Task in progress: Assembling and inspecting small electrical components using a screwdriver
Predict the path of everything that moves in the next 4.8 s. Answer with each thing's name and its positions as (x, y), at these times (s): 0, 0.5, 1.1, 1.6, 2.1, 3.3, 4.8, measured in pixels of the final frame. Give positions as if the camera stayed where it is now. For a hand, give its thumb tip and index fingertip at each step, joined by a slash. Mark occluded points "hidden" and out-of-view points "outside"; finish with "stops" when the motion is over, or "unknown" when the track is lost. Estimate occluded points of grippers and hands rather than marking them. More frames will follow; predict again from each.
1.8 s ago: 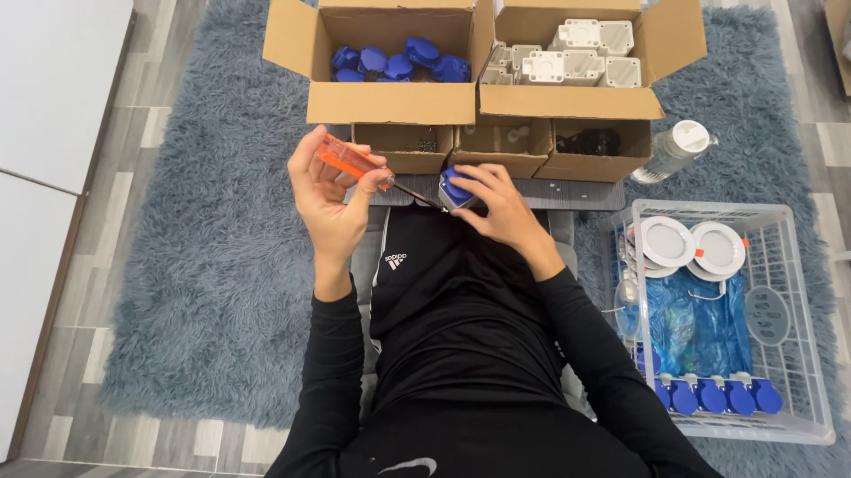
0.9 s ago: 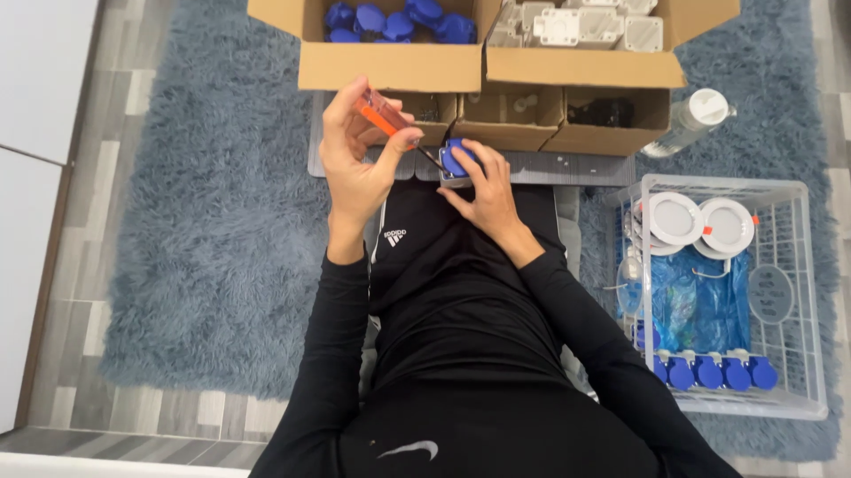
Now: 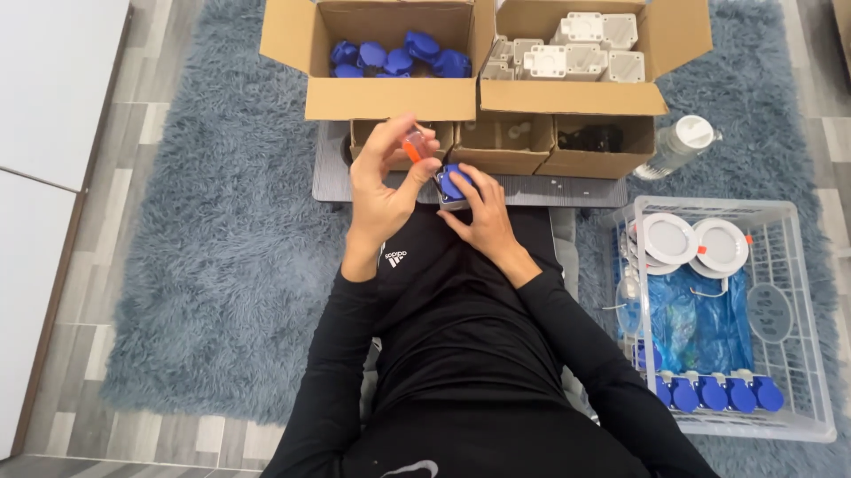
orange-handled screwdriver: (422, 153) (438, 156) (435, 152) (440, 157) (442, 149) (440, 153) (444, 158)
left hand: (444, 159)/(411, 110) (431, 151)/(445, 116) (450, 158)/(440, 114) (437, 156)/(445, 115) (450, 157)/(444, 112) (437, 154)/(445, 116) (449, 156)/(454, 118)

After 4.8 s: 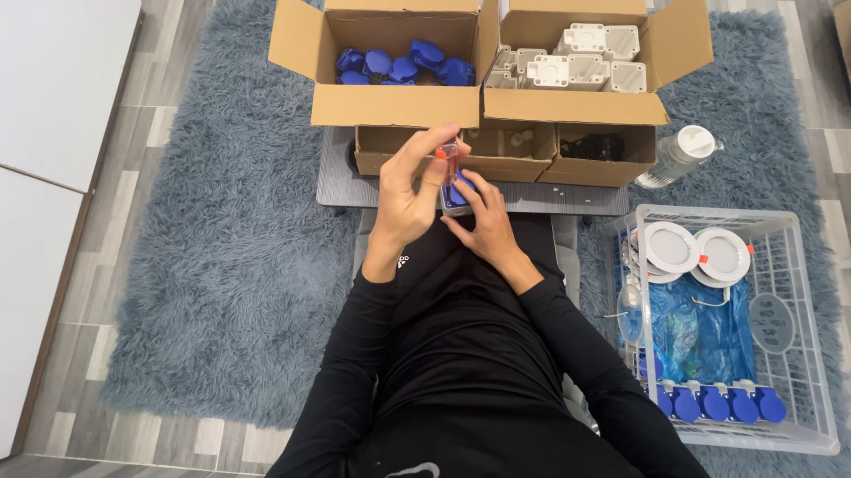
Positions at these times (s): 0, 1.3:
orange-handled screwdriver: (448, 163) (433, 153)
left hand: (454, 162)/(459, 125) (454, 165)/(425, 98)

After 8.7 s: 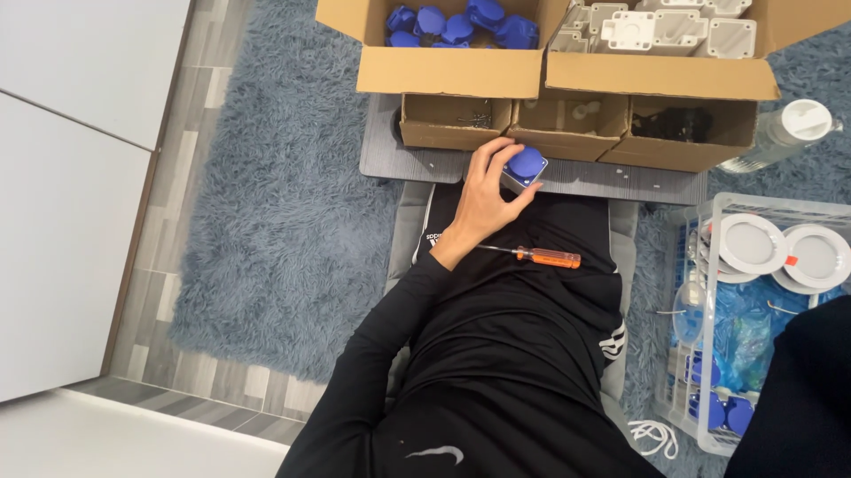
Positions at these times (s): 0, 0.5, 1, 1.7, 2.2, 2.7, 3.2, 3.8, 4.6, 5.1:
white socket with blue cap: (523, 170) (521, 170) (529, 195) (546, 236) (521, 240) (522, 244) (534, 239) (524, 241) (527, 239) (521, 246)
left hand: (539, 185)/(521, 145) (536, 190)/(510, 145) (536, 217)/(522, 166) (545, 267)/(542, 203) (508, 224)/(531, 207) (522, 275)/(528, 211) (519, 266)/(527, 202) (519, 265)/(525, 215) (517, 272)/(523, 197) (496, 220)/(531, 221)

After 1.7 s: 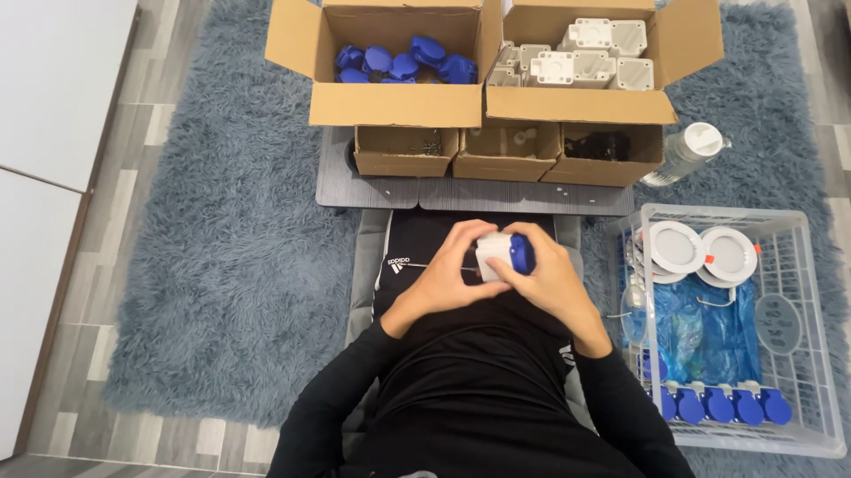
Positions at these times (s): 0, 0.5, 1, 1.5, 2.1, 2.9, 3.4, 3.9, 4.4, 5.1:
white socket with blue cap: (503, 256) (480, 261) (482, 264) (492, 259) (484, 261) (487, 259) (482, 266) (483, 259) stops
left hand: (505, 285)/(496, 226) (467, 248)/(486, 232) (485, 294)/(485, 234) (481, 285)/(483, 226) (481, 285)/(482, 237) (480, 291)/(479, 221) (457, 244)/(488, 243) (474, 275)/(480, 232) (481, 295)/(479, 234) (481, 286)/(478, 222)
right hand: (493, 265)/(506, 233) (475, 285)/(483, 244) (495, 275)/(504, 228) (486, 282)/(505, 239) (480, 287)/(498, 228) (484, 286)/(496, 243) (482, 294)/(482, 267) (486, 285)/(499, 235) (492, 278)/(501, 230) (490, 284)/(506, 235)

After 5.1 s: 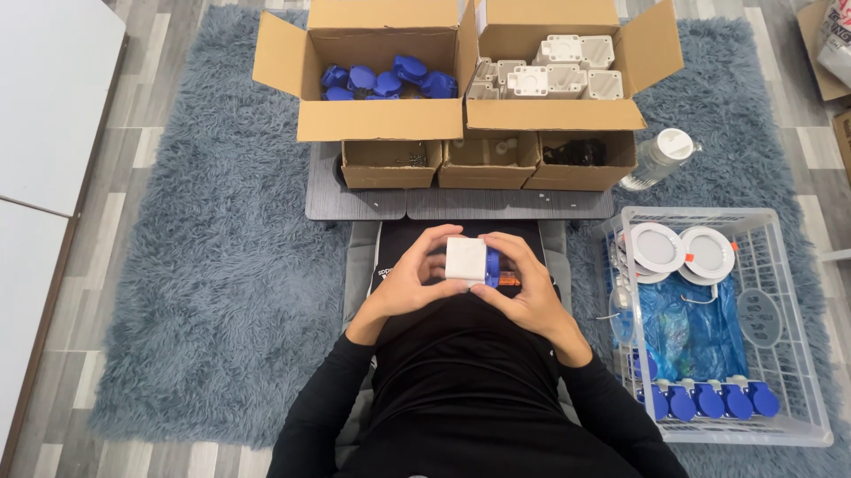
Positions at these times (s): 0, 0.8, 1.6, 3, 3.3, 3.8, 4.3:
white socket with blue cap: (471, 260) (473, 261) (475, 263) (473, 264) (482, 265) (750, 248) (707, 348)
left hand: (466, 290)/(460, 228) (465, 284)/(464, 233) (467, 291)/(468, 248) (466, 283)/(466, 240) (460, 269)/(464, 238) (482, 288)/(484, 262) (492, 278)/(495, 256)
right hand: (474, 287)/(487, 238) (475, 288)/(489, 236) (490, 272)/(488, 233) (474, 288)/(478, 253) (474, 287)/(481, 244) (661, 280)/(689, 248) (671, 367)/(685, 349)

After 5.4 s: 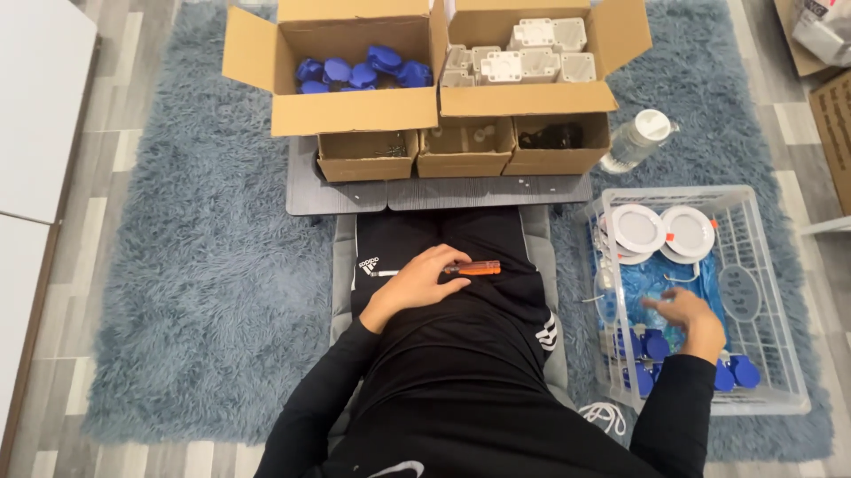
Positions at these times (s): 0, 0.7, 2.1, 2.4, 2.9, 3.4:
blue socket cover: (383, 58) (383, 58) (395, 35) (404, 89) (423, 180) (442, 187)
left hand: (463, 283)/(467, 263) (467, 286)/(471, 272) (383, 35)/(391, 10) (403, 107)/(403, 85) (425, 199)/(432, 197) (444, 204)/(447, 206)
right hand: (642, 304)/(664, 300) (479, 261)/(477, 246) (443, 268)/(449, 263) (446, 258)/(445, 249) (531, 131)/(546, 132) (535, 127)/(562, 124)

